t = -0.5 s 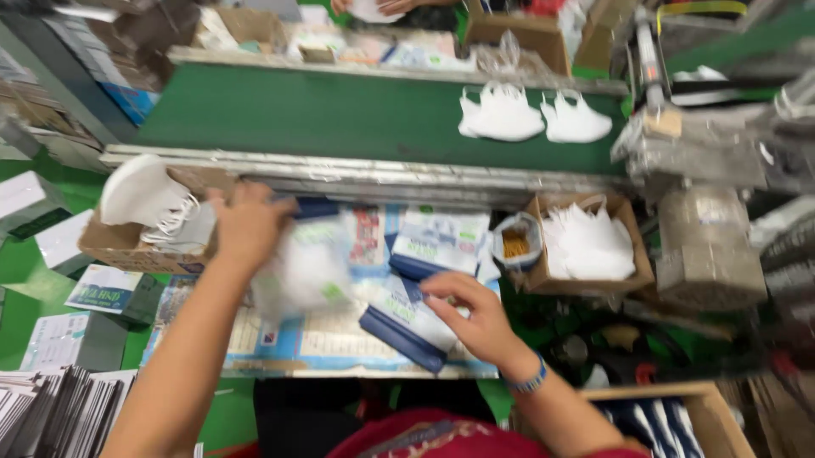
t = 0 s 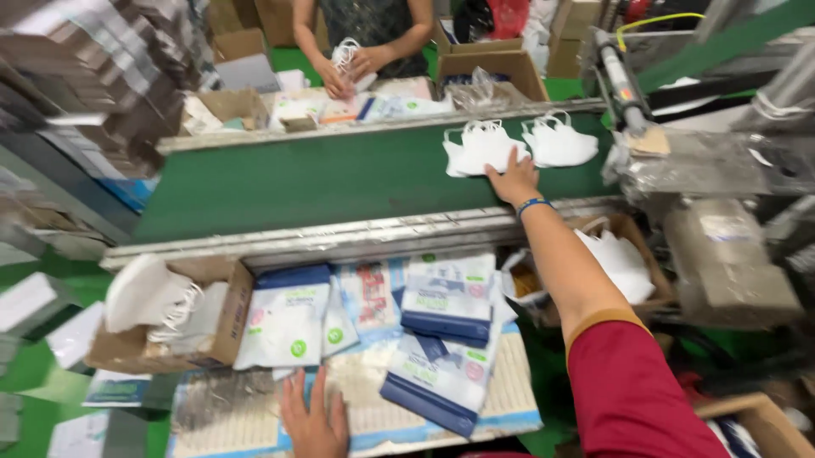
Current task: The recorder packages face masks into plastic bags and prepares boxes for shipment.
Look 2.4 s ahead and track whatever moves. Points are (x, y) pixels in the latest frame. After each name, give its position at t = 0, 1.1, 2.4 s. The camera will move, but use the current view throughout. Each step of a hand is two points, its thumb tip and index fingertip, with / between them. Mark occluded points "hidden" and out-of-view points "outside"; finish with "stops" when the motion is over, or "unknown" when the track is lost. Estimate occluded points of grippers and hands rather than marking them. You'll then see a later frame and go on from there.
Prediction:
stack of white face masks: (484, 153) (406, 171) (316, 431)
left hand: (340, 395)/(322, 370) (406, 185)/(383, 169) (312, 445)/(289, 390)
right hand: (484, 167)/(517, 145) (417, 184)/(431, 162) (342, 436)/(332, 412)

